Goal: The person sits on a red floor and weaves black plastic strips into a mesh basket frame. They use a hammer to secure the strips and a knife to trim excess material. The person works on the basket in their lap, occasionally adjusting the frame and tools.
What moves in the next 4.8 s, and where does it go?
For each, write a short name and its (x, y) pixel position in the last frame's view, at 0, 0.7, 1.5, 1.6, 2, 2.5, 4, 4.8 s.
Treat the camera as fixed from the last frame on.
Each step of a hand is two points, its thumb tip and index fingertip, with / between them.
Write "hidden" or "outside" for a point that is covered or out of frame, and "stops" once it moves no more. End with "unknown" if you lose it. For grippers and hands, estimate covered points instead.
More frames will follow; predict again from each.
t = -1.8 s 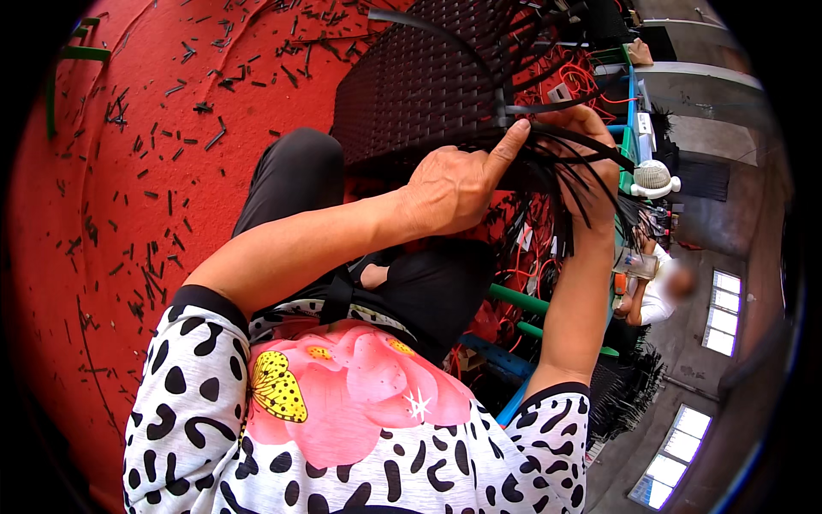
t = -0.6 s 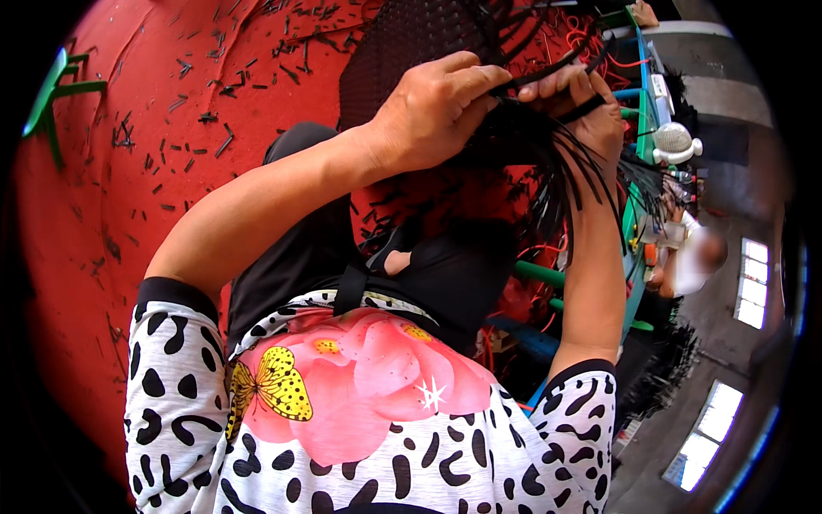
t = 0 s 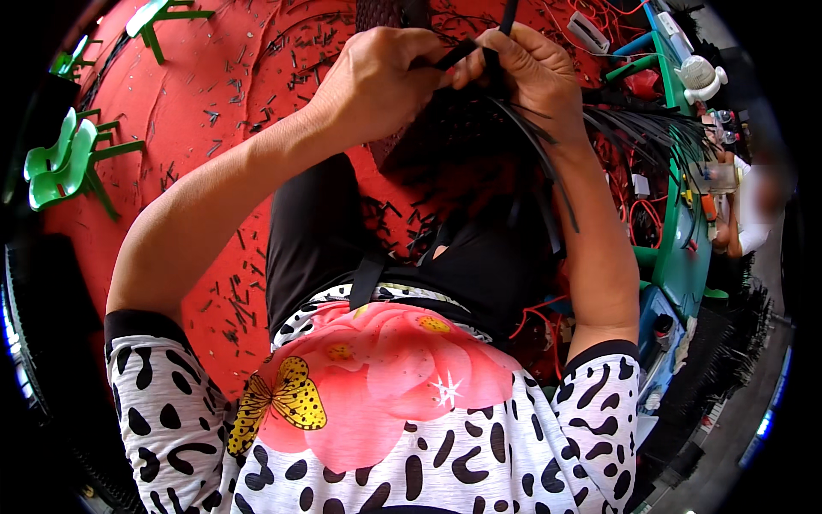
black woven basket frame: (443, 116) (546, 235) (563, 231) (562, 230) (545, 225) (425, 215) (472, 180) (487, 214)
left hand: (439, 78)/(436, 78) (527, 202)/(534, 210) (554, 216)/(591, 210) (552, 211)/(575, 192) (525, 249)/(518, 181) (498, 245)/(479, 171) (467, 284)/(451, 229) (467, 266)/(464, 233)
right hand: (499, 38)/(478, 54) (581, 208)/(564, 188) (580, 163)/(563, 164) (577, 161)/(560, 161) (589, 159)/(563, 160) (572, 152)/(551, 150) (479, 188)/(534, 249) (567, 171)/(546, 221)

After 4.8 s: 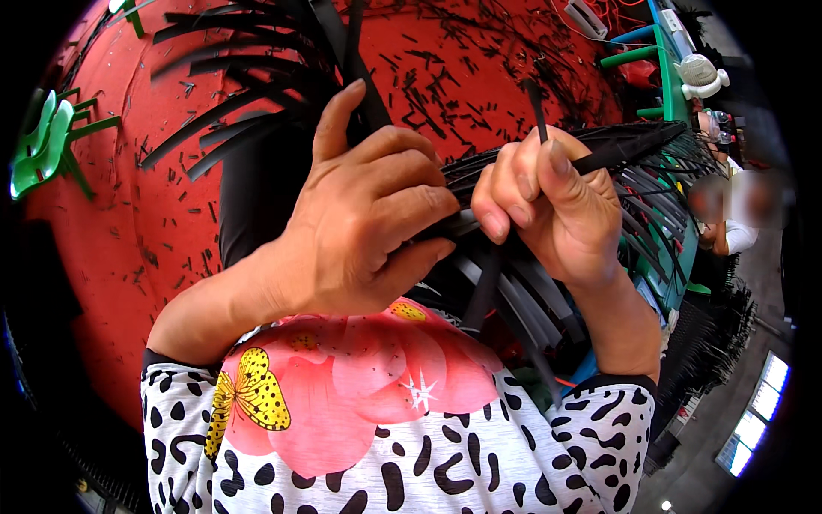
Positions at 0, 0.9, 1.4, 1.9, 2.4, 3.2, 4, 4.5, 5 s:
black woven basket frame: (469, 186) (478, 193) (488, 182) (508, 186) (510, 185) (500, 190) (502, 174) (458, 93) (442, 91)
left hand: (443, 245)/(441, 208) (455, 238)/(444, 220) (461, 231)/(452, 216) (454, 235)/(452, 226) (459, 237)/(457, 222) (450, 257)/(450, 229) (447, 227)/(454, 206) (409, 77)/(419, 50) (405, 75)/(413, 12)
right hand: (568, 143)/(538, 199) (576, 166)/(548, 210) (585, 147)/(566, 153) (550, 193)/(559, 174) (552, 192)/(564, 188) (549, 197)/(564, 190) (552, 168)/(563, 163) (511, 63)/(531, 68) (508, 61)/(529, 67)

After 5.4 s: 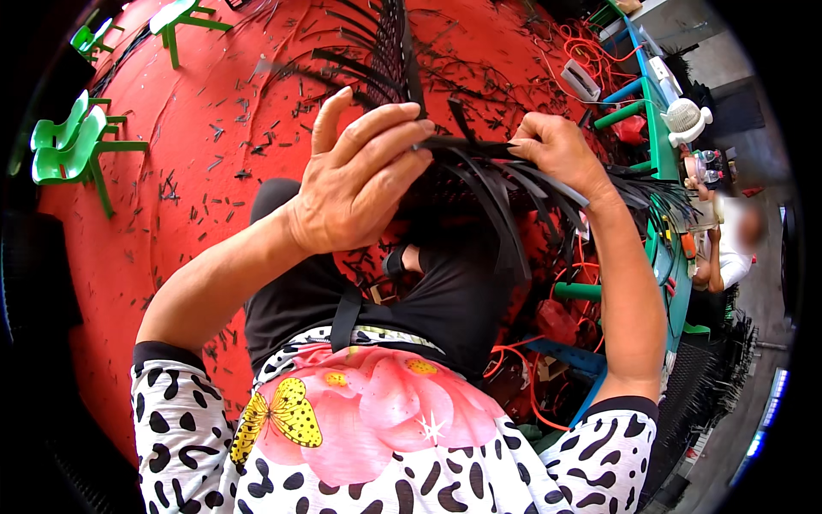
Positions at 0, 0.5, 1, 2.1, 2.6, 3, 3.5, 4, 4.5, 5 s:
black woven basket frame: (456, 173) (462, 180) (474, 226) (510, 144) (520, 150) (523, 153) (488, 172) (459, 152) (507, 165) (498, 145)
grey pneumatic staple gun: hidden hidden hidden hidden hidden hidden (676, 357) (620, 387) (671, 345) (646, 224)
left hand: (398, 178)/(420, 151) (489, 58)/(503, 42) (572, 66)/(570, 66) (462, 159)/(460, 153) (462, 163)/(453, 161) (451, 165)/(443, 163) (420, 149)/(417, 150) (407, 135)/(397, 139) (445, 167)/(436, 165) (469, 172)/(460, 176)
right hand: (510, 145)/(526, 146) (510, 151)/(527, 152) (515, 188)/(526, 192) (488, 160)/(502, 155) (486, 160)/(499, 155) (490, 162)/(498, 156) (600, 354)/(606, 345) (596, 392)/(611, 402) (661, 390)/(669, 357) (696, 275)/(652, 177)

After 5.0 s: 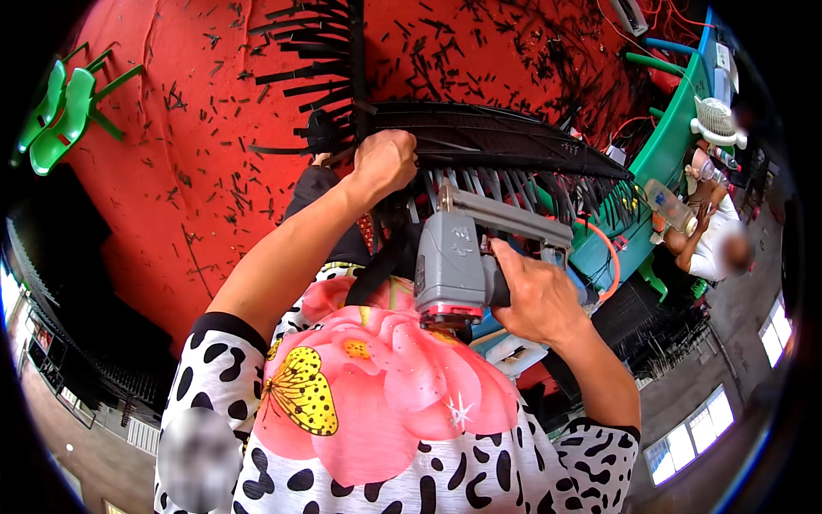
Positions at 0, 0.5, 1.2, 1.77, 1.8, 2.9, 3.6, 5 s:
black woven basket frame: (443, 131) (439, 129) (435, 129) (446, 128) (448, 128) (455, 138) (469, 112) (479, 90)
grey pneumatic staple gun: (478, 263) (462, 222) (463, 217) (472, 218) (472, 219) (539, 311) (548, 298) (546, 296)
wooden-handled hammer: (495, 336) (495, 336) (495, 336) (495, 336) (495, 336) (495, 336) (495, 336) (474, 355)
left hand: (411, 155)/(406, 153) (414, 156)/(407, 156) (411, 158)/(406, 156) (411, 156)/(407, 152) (411, 155)/(407, 150) (396, 143)/(389, 138) (358, 85)/(357, 74) (392, 9)/(376, 8)
right hand: (501, 303)/(503, 240) (495, 258)/(486, 203) (496, 246)/(487, 203) (504, 235)/(497, 205) (504, 235)/(496, 203) (524, 313)/(528, 313) (540, 299)/(556, 307) (456, 354)/(462, 358)

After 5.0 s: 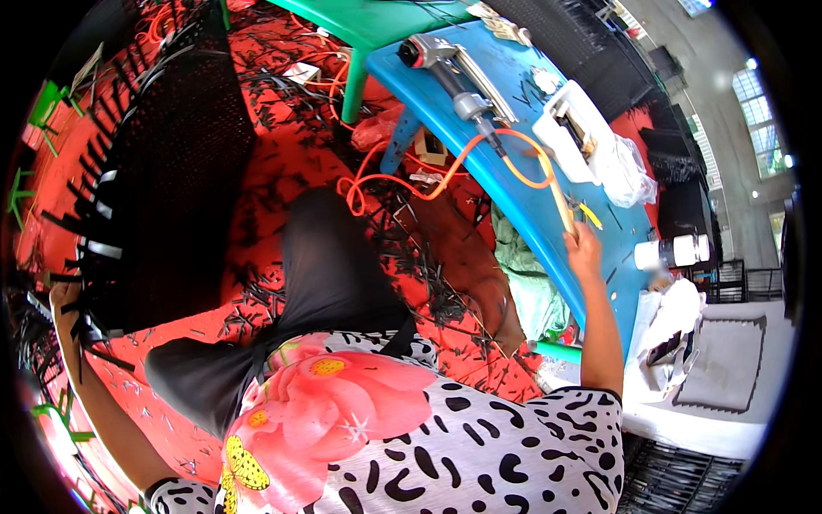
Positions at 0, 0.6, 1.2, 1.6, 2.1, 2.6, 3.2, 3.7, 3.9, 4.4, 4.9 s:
black woven basket frame: (167, 193) (111, 269) (108, 269) (112, 275) (112, 272) (111, 273) (147, 209) (159, 196) (168, 181) (145, 214) (118, 241)
wooden-handled hammer: (560, 199) (575, 218) (424, 139) (27, 354) hidden (47, 339) (334, 88) (559, 212) (559, 203) (550, 235) (550, 235)
yellow-handled cutters: (587, 213) (587, 213) (587, 213) (587, 213) (587, 213) (587, 213) (587, 213) (587, 213) (587, 213) (587, 213) (585, 154)
left hand: (72, 281)/(74, 293) (49, 293)/(51, 278) (86, 315)/(79, 307) (96, 325)/(87, 316) (94, 322)/(86, 317) (97, 320)/(88, 320) (70, 310)/(76, 305) (61, 299)/(66, 276) (66, 289)/(70, 269) (93, 259)/(88, 234) (90, 254)/(87, 241)
right hand: (566, 233)/(574, 223) (594, 244)/(601, 239) (539, 182)/(542, 157) (188, 274)/(150, 225) (173, 275)/(126, 242) (187, 280)/(146, 250) (432, 188)/(449, 152) (555, 259)/(568, 243) (557, 247)/(571, 234) (580, 233)/(590, 216) (581, 164)/(586, 158)

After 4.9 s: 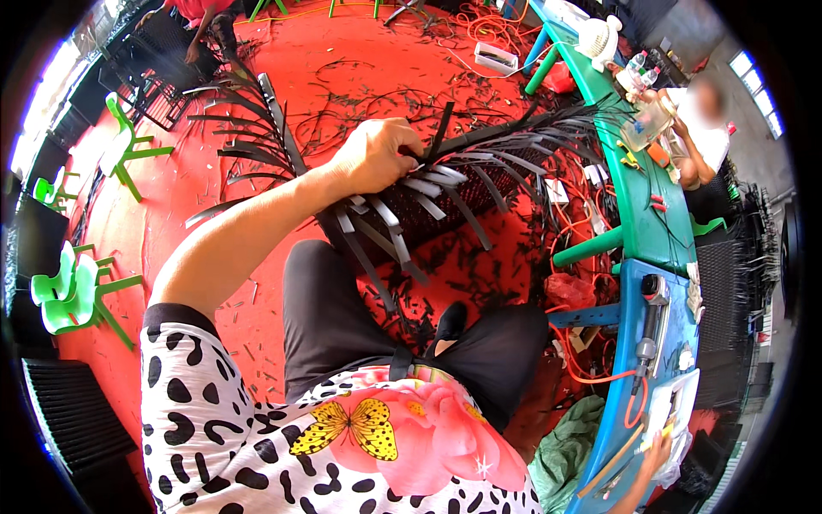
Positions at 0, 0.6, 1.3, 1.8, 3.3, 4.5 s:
black woven basket frame: (417, 180) (400, 187) (406, 190) (408, 193) (527, 236) (494, 189)
yellow-handled cutters: (667, 430) (429, 138) (429, 193) (418, 193) (584, 350) (625, 460)
left hand: (408, 162)/(417, 152) (410, 151)/(411, 151) (408, 150)/(406, 150) (408, 151)/(406, 151) (396, 269)/(397, 255) (457, 168)/(469, 124)
right hand: (658, 433)/(662, 432) (465, 182)/(497, 141) (452, 236)/(482, 196) (439, 233)/(469, 198) (566, 352)/(591, 337) (620, 392)/(637, 381)

